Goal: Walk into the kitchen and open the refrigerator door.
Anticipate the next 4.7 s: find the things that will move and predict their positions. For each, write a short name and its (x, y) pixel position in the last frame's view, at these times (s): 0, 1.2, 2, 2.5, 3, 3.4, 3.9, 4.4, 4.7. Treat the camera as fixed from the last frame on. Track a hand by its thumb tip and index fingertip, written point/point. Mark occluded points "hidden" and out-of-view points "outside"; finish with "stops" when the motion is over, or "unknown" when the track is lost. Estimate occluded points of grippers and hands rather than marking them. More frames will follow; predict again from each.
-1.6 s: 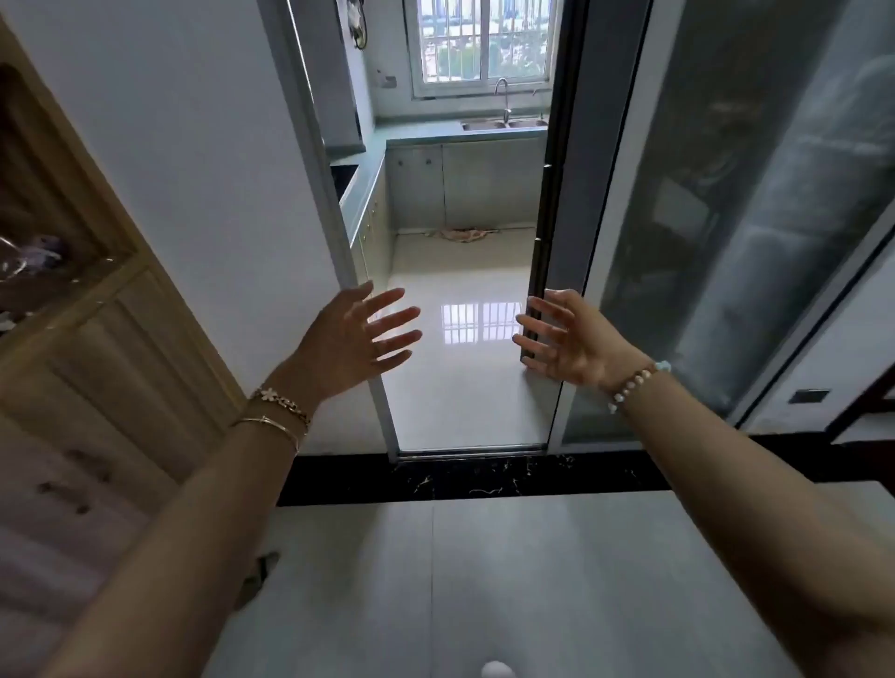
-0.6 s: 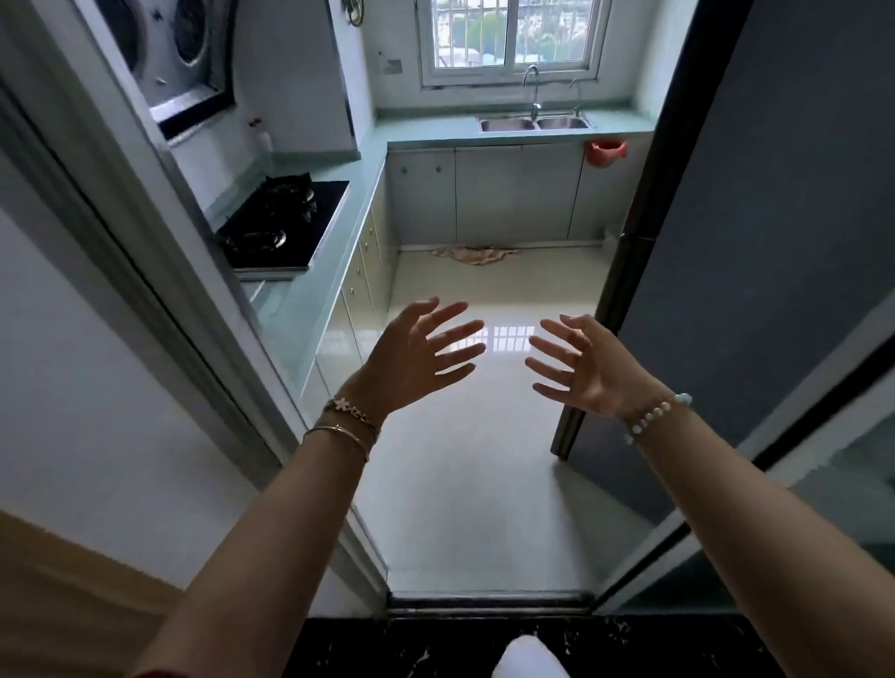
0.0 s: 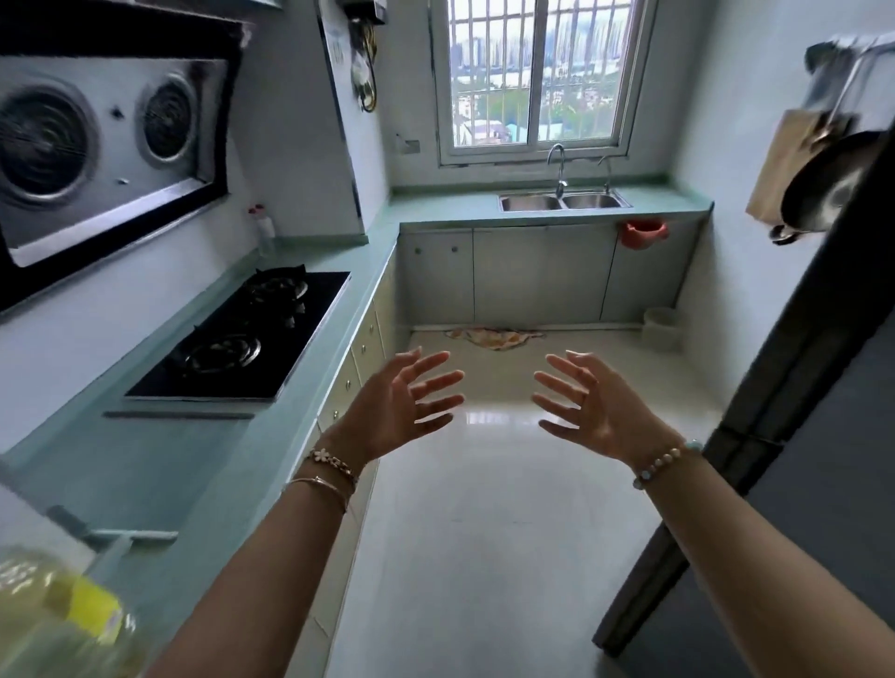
upper refrigerator door: (828, 301) (828, 301) (828, 301) (828, 301) (828, 301) (828, 301) outside outside outside
left hand: (424, 356)/(452, 358) (496, 200)/(507, 209) (595, 161)/(605, 170) (682, 165)/(690, 177) (770, 175)/(770, 186) (820, 144)/(851, 157) outside (855, 127)/(876, 124) (732, 127)/(762, 107)
right hand: (565, 360)/(542, 362) (555, 211)/(547, 216) (633, 176)/(629, 177) (697, 179)/(697, 184) (756, 190)/(762, 197) (811, 142)/(821, 141) outside (879, 110)/outside (770, 98)/(766, 35)

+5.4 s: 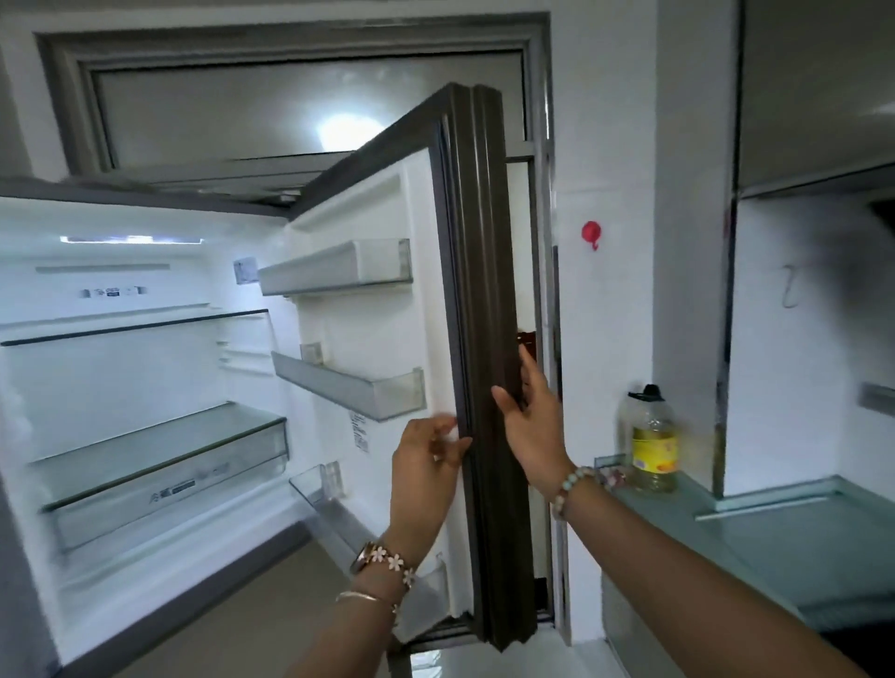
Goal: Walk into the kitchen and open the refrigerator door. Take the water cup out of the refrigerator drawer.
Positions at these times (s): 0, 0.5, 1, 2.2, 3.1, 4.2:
upper refrigerator door: (399, 356) (423, 343) (418, 339) (311, 377) stops
clear plastic refrigerator drawer: (175, 489) (175, 489) (175, 489) (175, 489) (175, 489) (200, 514)
left hand: (465, 440)/(456, 422) (541, 390)/(543, 374) (548, 375)/(549, 360) (132, 486)/(157, 480) (108, 488)/(121, 495) (124, 492)/(126, 532)
right hand: (491, 391)/(517, 343) (562, 356)/(566, 334) (560, 343)/(561, 326) (295, 422)/(283, 432) (237, 429)/(230, 445) (236, 441)/(239, 482)

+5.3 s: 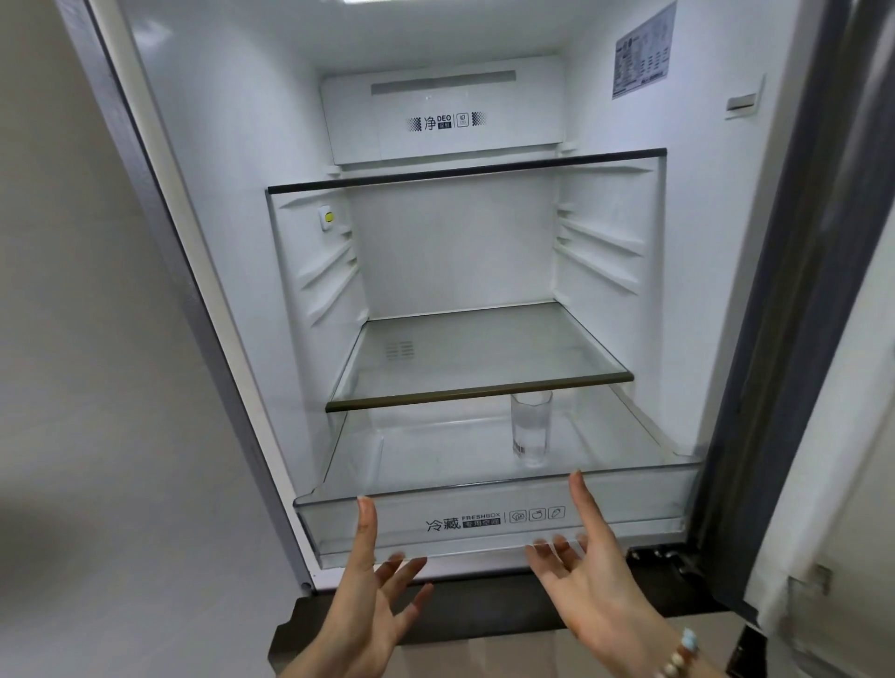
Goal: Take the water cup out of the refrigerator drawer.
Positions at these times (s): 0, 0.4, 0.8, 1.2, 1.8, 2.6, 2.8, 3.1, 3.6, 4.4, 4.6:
clear glass water cup: (531, 426) (531, 426) (531, 426) (531, 426) (531, 426) (531, 426) (533, 441) (525, 455) (483, 391) (408, 420) (420, 420)
left hand: (371, 499)/(377, 533) (373, 502)/(371, 550) (372, 498)/(374, 548) (366, 502)/(367, 548) (407, 479)/(444, 509) (520, 433)/(520, 423) (529, 443)/(527, 412) (523, 468)/(519, 436) (500, 401)/(489, 350) (441, 422)/(426, 365) (454, 424)/(436, 369)
right hand: (571, 478)/(560, 513) (568, 473)/(568, 516) (568, 474)/(565, 522) (569, 480)/(564, 532) (557, 483)/(554, 523) (528, 441)/(539, 417) (528, 444)/(540, 405) (529, 468)/(529, 432) (490, 380)/(486, 349) (503, 523)/(509, 556) (503, 500)/(507, 538)

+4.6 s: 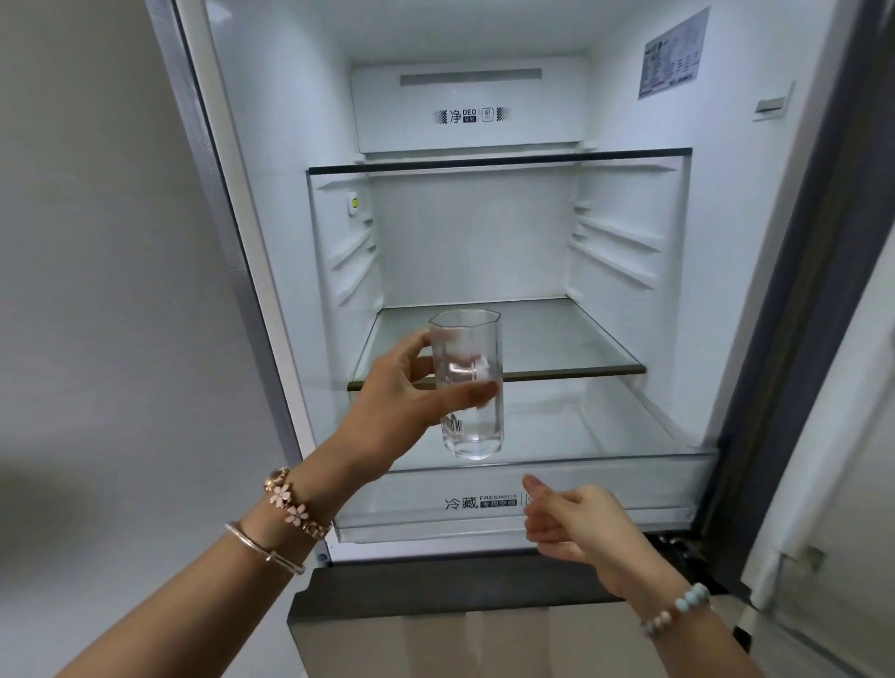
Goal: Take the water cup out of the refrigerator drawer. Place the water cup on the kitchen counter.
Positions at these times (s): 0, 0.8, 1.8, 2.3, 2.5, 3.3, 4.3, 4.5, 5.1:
clear plastic refrigerator drawer: (515, 499) (508, 442) (494, 436) stops
clear glass water cup: (468, 383) (475, 388) (427, 380) (306, 423) outside hidden hidden hidden hidden
left hand: (487, 397)/(468, 346) (494, 402)/(473, 351) (449, 393)/(431, 346) (337, 433)/(304, 376) (94, 595)/(41, 513) unknown
right hand: (522, 477)/(523, 514) (507, 424)/(509, 456) (454, 343)/(435, 348) (326, 389)/(302, 357) (73, 526)/(25, 490) unknown

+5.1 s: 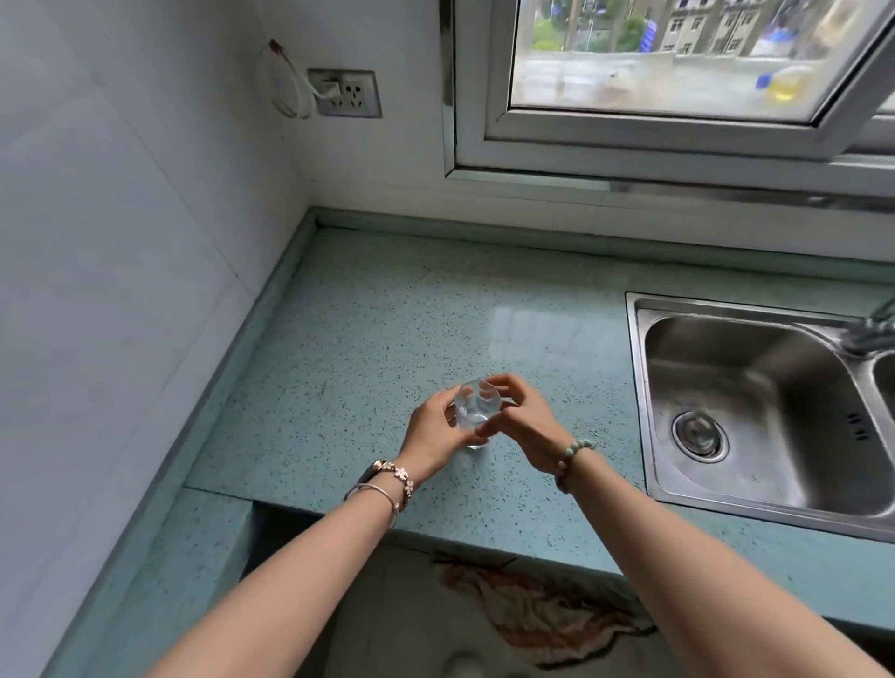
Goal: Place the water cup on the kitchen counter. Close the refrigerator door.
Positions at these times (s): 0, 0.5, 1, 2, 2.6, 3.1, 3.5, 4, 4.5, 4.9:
clear glass water cup: (477, 412) (479, 425) (478, 442) hidden hidden hidden hidden hidden hidden hidden
left hand: (493, 438)/(476, 390) (497, 446)/(474, 400) (450, 320)/(443, 326) unknown
right hand: (484, 436)/(479, 393) (485, 450)/(482, 405) (559, 345)/(566, 320) unknown

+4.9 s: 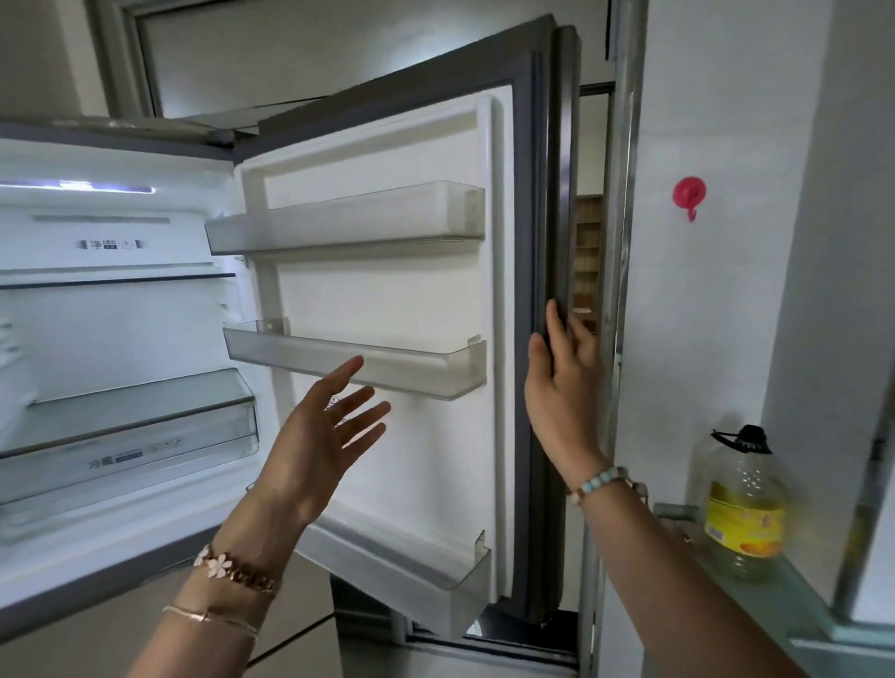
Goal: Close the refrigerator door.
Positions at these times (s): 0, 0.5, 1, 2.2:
upper refrigerator door: (399, 335) (176, 381) (111, 359) (82, 330)
left hand: (342, 377)/(362, 362) outside outside outside
right hand: (533, 341)/(548, 305) (116, 424)/(175, 313) outside outside

